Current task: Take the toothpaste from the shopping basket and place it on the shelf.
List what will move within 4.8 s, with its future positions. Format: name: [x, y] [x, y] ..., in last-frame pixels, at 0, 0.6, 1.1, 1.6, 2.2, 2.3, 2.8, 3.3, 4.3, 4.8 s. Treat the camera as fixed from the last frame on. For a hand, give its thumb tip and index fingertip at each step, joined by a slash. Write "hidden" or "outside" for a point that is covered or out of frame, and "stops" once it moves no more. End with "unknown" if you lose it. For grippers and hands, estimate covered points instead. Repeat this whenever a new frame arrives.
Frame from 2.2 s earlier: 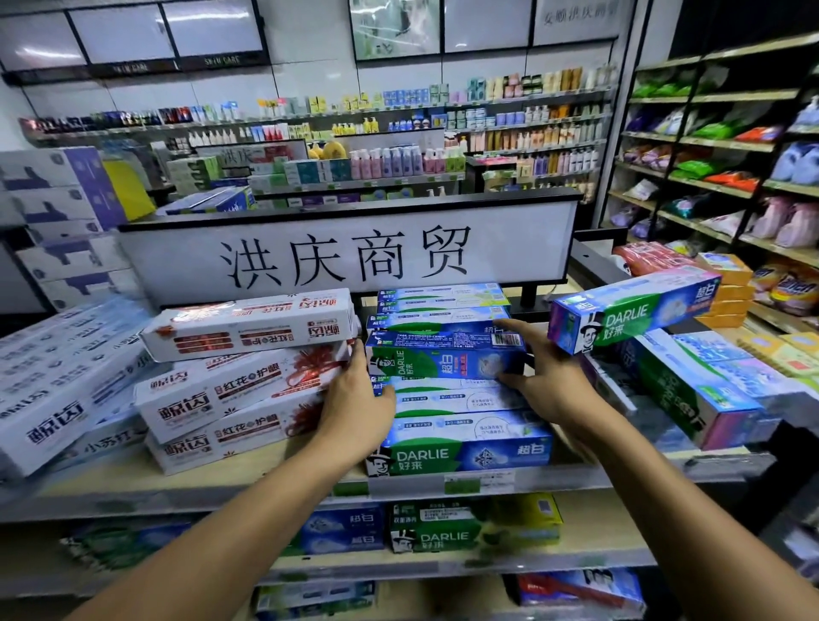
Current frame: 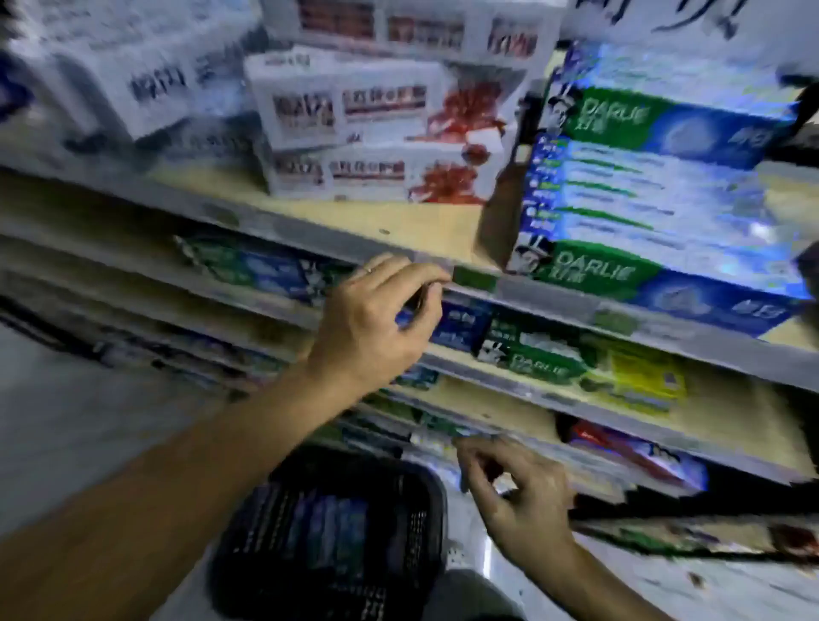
Darlie toothpaste box with lemon picture: hidden [350, 539] [350, 539] [356, 544] [276, 500] [269, 461] [537, 307] [707, 135] [631, 173] [616, 187]
blue-green Darlie toothpaste box with red label: hidden [302, 533] [302, 533] [298, 544] [128, 521] [95, 501] [318, 270] [479, 154] [415, 162] [412, 171]

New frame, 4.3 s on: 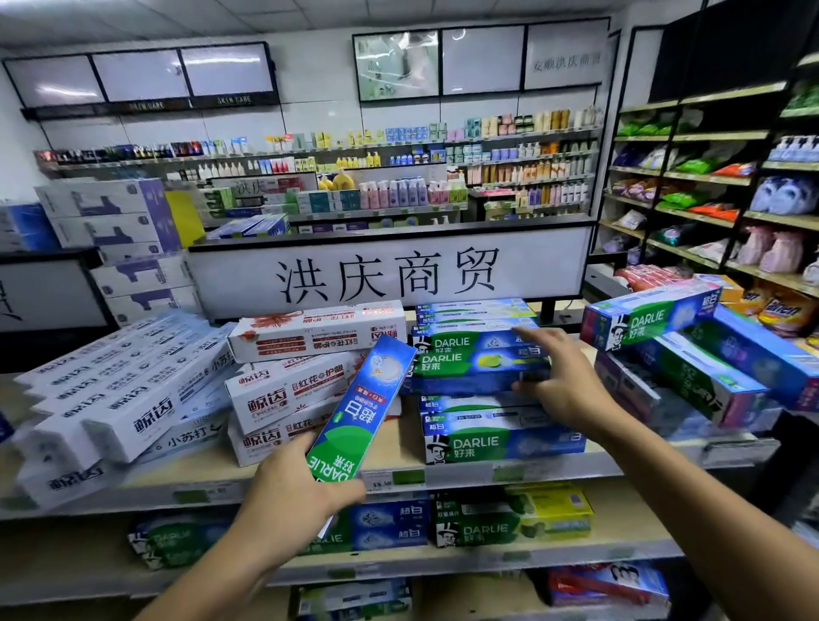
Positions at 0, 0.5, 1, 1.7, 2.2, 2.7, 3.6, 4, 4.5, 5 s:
Darlie toothpaste box with lemon picture: [479, 368] [474, 379] [473, 381] [485, 383] [482, 359] [490, 348] [475, 350] [488, 344] [504, 328] [504, 328]
blue-green Darlie toothpaste box with red label: [360, 416] [360, 421] [366, 419] [370, 419] [394, 417] [390, 399] [362, 382] [395, 381] [478, 366] [472, 378]
left hand: [364, 495]/[343, 471] [365, 500]/[343, 477] [369, 503]/[348, 476] [373, 507]/[352, 480] [391, 500]/[373, 477] [387, 485]/[367, 463] [372, 473]/[346, 439] [388, 463]/[374, 427] [449, 416]/[443, 353] [410, 411]/[383, 373]
right hand: [517, 390]/[510, 340] [500, 387]/[498, 358] [504, 394]/[504, 362] [509, 414]/[516, 366] [519, 380]/[522, 346] [507, 391]/[526, 352] [480, 360]/[505, 334] [510, 355]/[524, 333] [500, 351]/[499, 317] [507, 380]/[509, 347]

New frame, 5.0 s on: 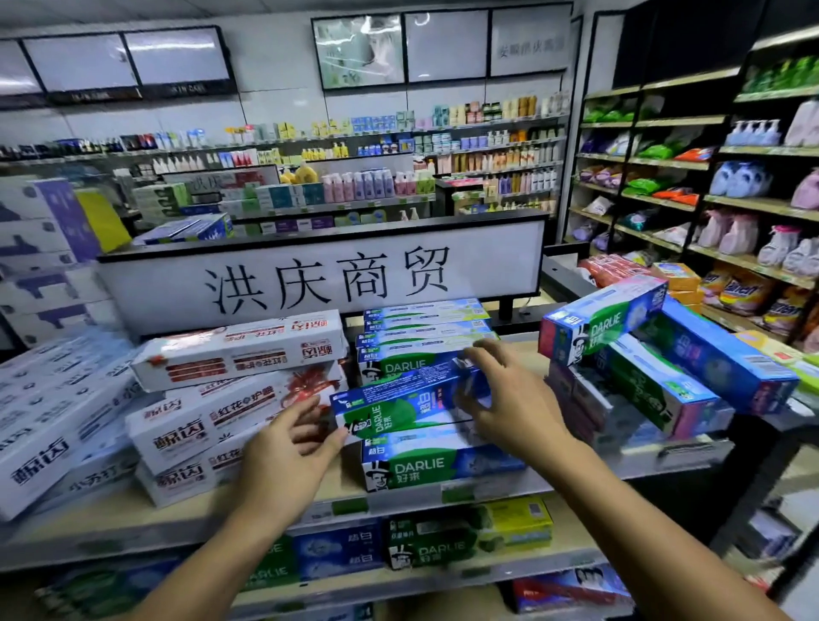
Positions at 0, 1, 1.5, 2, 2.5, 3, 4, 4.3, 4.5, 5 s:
blue-green Darlie toothpaste box with red label: [409, 398] [428, 379] [417, 399] [430, 377] [397, 380] stops
Darlie toothpaste box with pink-white side: [604, 318] [604, 318] [604, 318] [604, 318] [611, 310] [472, 316] [345, 366] [341, 369] [345, 368] [316, 348]
Darlie toothpaste box with pink-white side: [654, 384] [654, 384] [654, 384] [654, 384] [637, 365] [588, 377] [439, 400] [444, 404] [446, 386] [441, 364]
left hand: [346, 436]/[318, 393] [364, 324]/[366, 300] [365, 412]/[346, 375] [378, 402]/[372, 368] [615, 327]/[575, 294] [449, 327]/[438, 290] [310, 382]/[310, 345] [308, 388]/[308, 350] [306, 387]/[309, 354] [275, 366]/[280, 337]
right hand: [455, 393]/[456, 356] [446, 358]/[423, 388] [476, 400]/[456, 369] [483, 399]/[479, 363] [633, 369]/[654, 347] [606, 381]/[600, 352] [477, 413]/[484, 377] [511, 431]/[504, 376] [515, 387]/[513, 346] [414, 334]/[389, 287]

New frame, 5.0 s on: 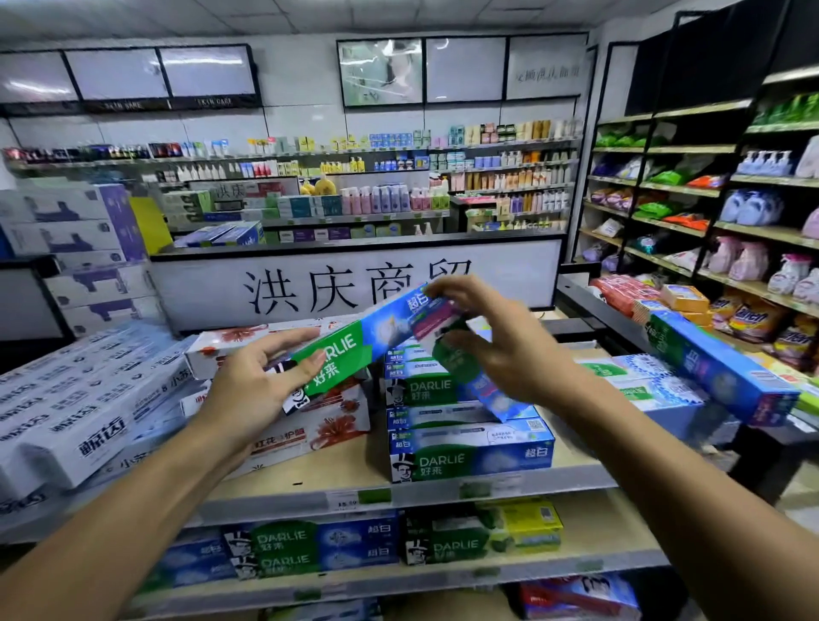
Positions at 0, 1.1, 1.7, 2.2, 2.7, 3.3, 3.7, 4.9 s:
Darlie toothpaste box with pink-white side: [358, 343] [325, 357] [341, 359] [430, 389] [473, 419] stops
Darlie toothpaste box with pink-white side: [471, 362] [451, 391] [457, 411] [466, 386] stops
left hand: [323, 357]/[325, 333] [294, 376]/[292, 340] [314, 379]/[314, 348] [398, 398]/[399, 360] [436, 428]/[442, 399] [435, 423]/[413, 372] [298, 563]/[309, 552] outside
right hand: [446, 335]/[428, 292] [488, 425]/[481, 402] [483, 422]/[478, 387] [519, 389]/[512, 355] [525, 384]/[509, 378] [511, 420]/[519, 376] [336, 599]/[331, 598] unknown

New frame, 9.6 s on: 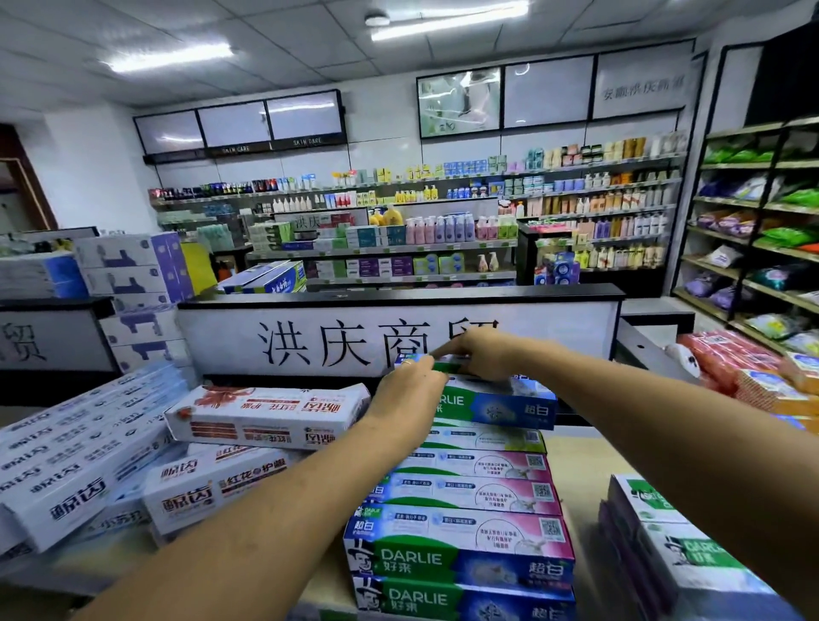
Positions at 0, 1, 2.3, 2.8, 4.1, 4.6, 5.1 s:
blue-green Darlie toothpaste box with pink end: hidden outside [452, 325] [480, 401] [442, 372] [466, 415] [380, 537]
blue-green Darlie toothpaste box with diamond picture: [484, 401] [398, 433] [398, 433] [398, 433] [398, 433] [398, 433] hidden
blue-green Darlie whitening toothpaste box: [480, 373] [456, 373] [456, 373] [456, 373] [456, 373] [456, 373] hidden
left hand: [424, 390]/[436, 379] [504, 436]/[507, 410] [426, 375]/[485, 413] [443, 416]/[434, 373] [426, 346]/[387, 354] [434, 417]/[415, 369] [284, 563]/[300, 540]
right hand: [459, 360]/[432, 356] [782, 472]/[765, 424] [476, 327]/[461, 280] [535, 384]/[524, 358] [507, 382]/[490, 356] [525, 420]/[515, 394] outside

